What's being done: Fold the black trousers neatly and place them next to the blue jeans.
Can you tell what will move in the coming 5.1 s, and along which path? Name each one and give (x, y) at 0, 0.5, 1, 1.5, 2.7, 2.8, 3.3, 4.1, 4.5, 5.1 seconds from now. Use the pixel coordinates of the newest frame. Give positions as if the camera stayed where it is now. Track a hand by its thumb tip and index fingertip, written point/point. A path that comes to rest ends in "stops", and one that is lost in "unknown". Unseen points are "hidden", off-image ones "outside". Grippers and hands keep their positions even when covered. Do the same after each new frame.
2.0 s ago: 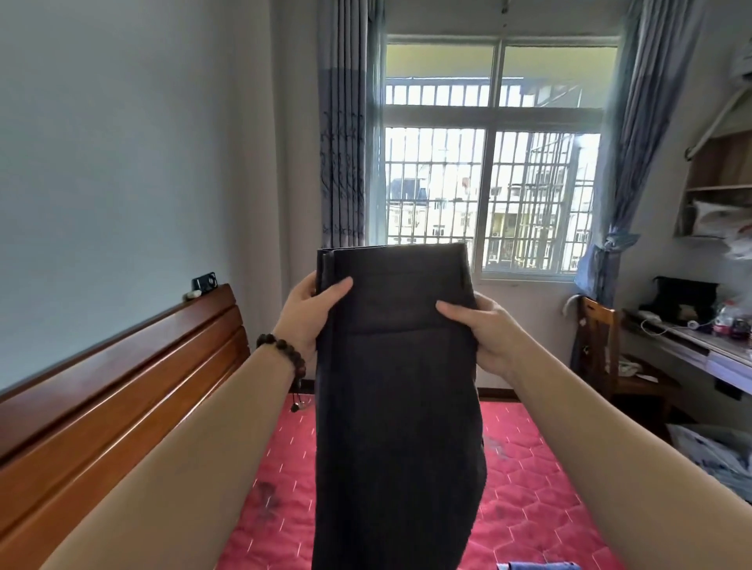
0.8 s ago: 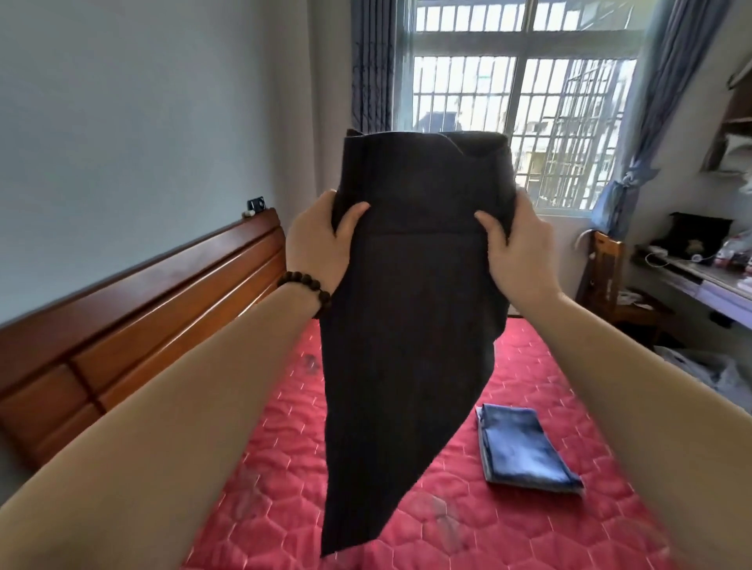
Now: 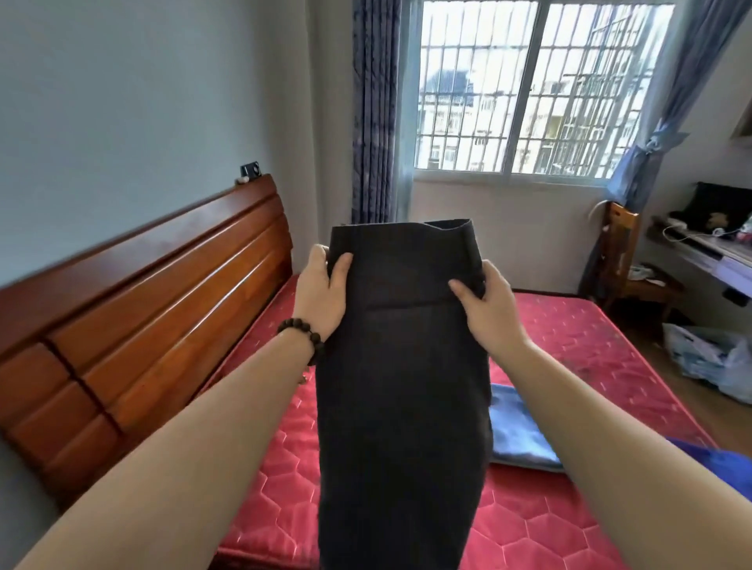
black trousers: (403, 394) (390, 373) (395, 375) (386, 374) (406, 360) (406, 359) (397, 350) (381, 373) (382, 412) (385, 402)
left hand: (345, 254)/(338, 268) (355, 310)/(359, 280) (362, 305)/(355, 295) (374, 313)/(375, 299) (380, 278)/(380, 265) (378, 277)/(377, 268) (369, 273)/(361, 278) (365, 318)/(355, 322) (358, 361)/(348, 363) (363, 353)/(354, 356)
right hand: (451, 281)/(455, 273) (416, 314)/(417, 299) (428, 312)/(421, 277) (434, 309)/(430, 300) (444, 296)/(444, 278) (443, 291)/(443, 277) (432, 278)/(440, 282) (398, 320)/(404, 323) (401, 363)/(412, 368) (401, 356)/(411, 356)

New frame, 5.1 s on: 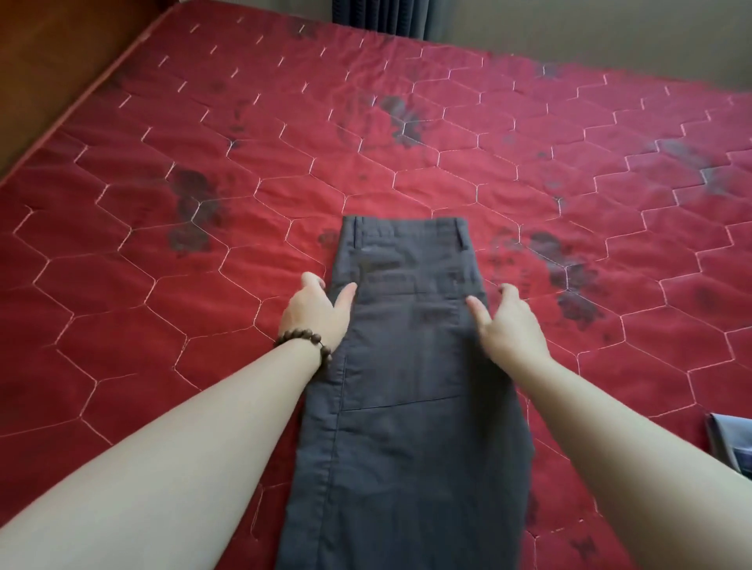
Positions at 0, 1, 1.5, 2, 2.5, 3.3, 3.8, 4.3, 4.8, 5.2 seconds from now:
black trousers: (409, 417) (413, 429) (408, 433) (390, 458) (389, 452) (416, 454) stops
left hand: (349, 282)/(321, 286) (354, 343)/(332, 345) (344, 325)/(325, 347) (345, 404)/(319, 434) (340, 411)/(316, 436) (383, 448)/(373, 395) (397, 389)/(386, 338) (395, 396)/(386, 343) (395, 394)/(386, 344) (404, 448)/(405, 398)
right hand: (473, 296)/(498, 292) (493, 353)/(504, 361) (483, 358)/(499, 328) (518, 479)/(524, 413) (567, 447)/(568, 455) (440, 451)/(450, 398) (456, 333)/(471, 299) (427, 249)/(434, 220) (408, 387)/(408, 347) (428, 467)/(442, 413)

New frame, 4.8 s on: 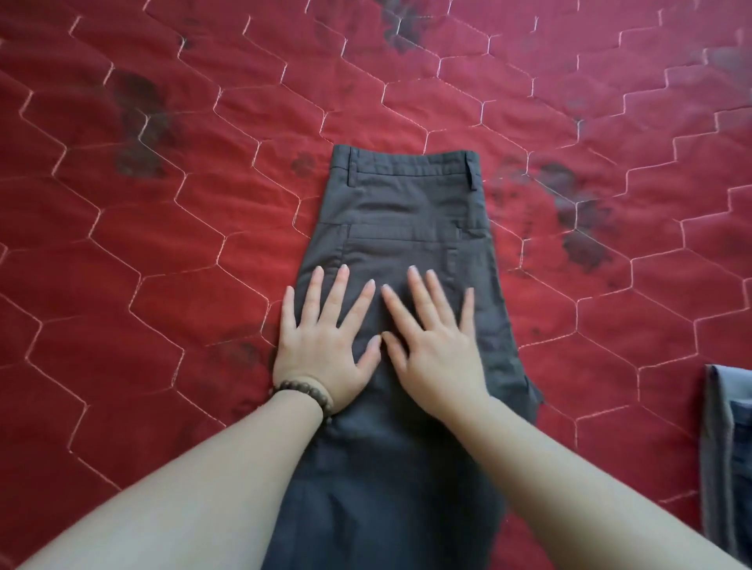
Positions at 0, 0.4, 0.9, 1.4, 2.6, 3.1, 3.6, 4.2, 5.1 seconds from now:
black trousers: (399, 400) (399, 400) (399, 400) (399, 400) (383, 417) (388, 418) (387, 417) (380, 413) (393, 411)
left hand: (374, 338)/(366, 284) (380, 393)/(384, 342) outside/(349, 504) outside outside outside outside outside (305, 502)/(290, 525)
right hand: (388, 331)/(390, 288) (405, 412)/(424, 358) outside/(385, 509) outside outside outside outside outside (476, 554)/outside

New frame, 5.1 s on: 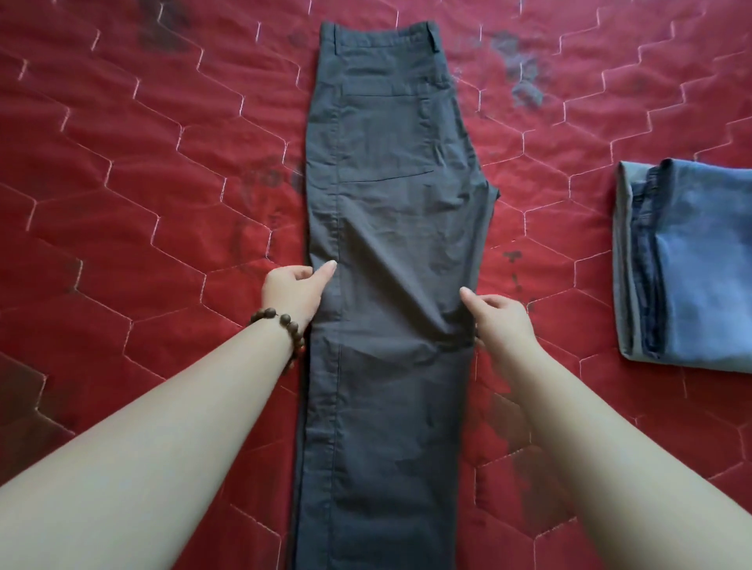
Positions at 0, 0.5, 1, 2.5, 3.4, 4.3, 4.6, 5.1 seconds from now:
black trousers: (390, 288) (387, 274) (385, 269) (395, 269) stops
left hand: (334, 259)/(324, 287) (326, 203)/(318, 233) (329, 165)/(326, 179) (384, 163)/(374, 121) (394, 225)/(387, 184) (366, 488)/(357, 427) outside/(331, 526) outside/(327, 529)
right hand: (457, 288)/(455, 306) (468, 216)/(471, 229) (490, 179)/(514, 178) (384, 49)/(383, 23) (401, 228)/(408, 192) (382, 478)/(387, 427) outside/(403, 514) outside/(417, 533)

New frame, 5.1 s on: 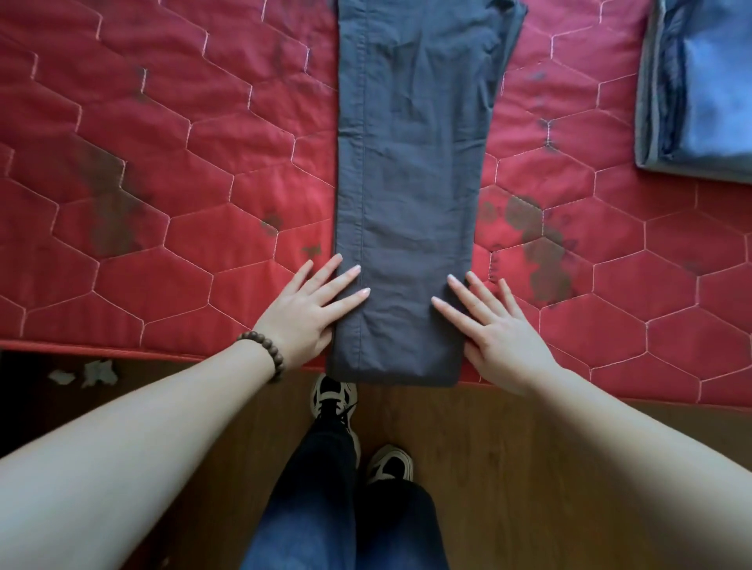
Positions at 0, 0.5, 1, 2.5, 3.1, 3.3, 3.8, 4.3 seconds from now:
black trousers: (414, 147) (406, 173) (411, 159) (406, 189) (408, 154) (411, 139) (414, 133) (410, 175)
left hand: (327, 323)/(361, 290) (357, 249)/(354, 274) (351, 212)/(356, 228) (354, 57)/(347, 63) (327, 89)/(354, 136) (341, 137)/(355, 181) (338, 172)/(346, 191) (358, 69)/(360, 72)
right hand: (467, 340)/(438, 297) (450, 270)/(451, 295) (443, 230)/(447, 247) (444, 67)/(451, 75) (456, 88)/(445, 122) (446, 161)/(450, 179) (448, 189)/(457, 203) (446, 69)/(446, 68)

